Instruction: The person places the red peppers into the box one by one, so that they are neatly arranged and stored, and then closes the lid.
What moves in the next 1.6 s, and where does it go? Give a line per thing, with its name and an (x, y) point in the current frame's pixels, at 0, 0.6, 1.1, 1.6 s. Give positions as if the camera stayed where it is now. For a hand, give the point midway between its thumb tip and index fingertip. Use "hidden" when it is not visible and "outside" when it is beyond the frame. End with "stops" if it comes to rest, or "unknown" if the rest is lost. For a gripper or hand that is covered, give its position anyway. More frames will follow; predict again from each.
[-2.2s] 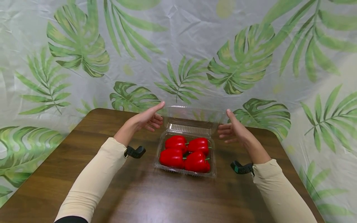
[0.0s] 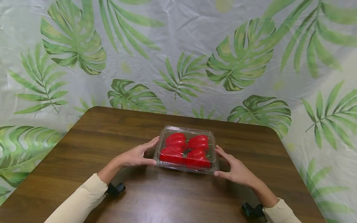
left hand: (161, 149) (161, 149) (161, 159) (160, 159)
right hand: (216, 160) (216, 159) (215, 167) (215, 166)

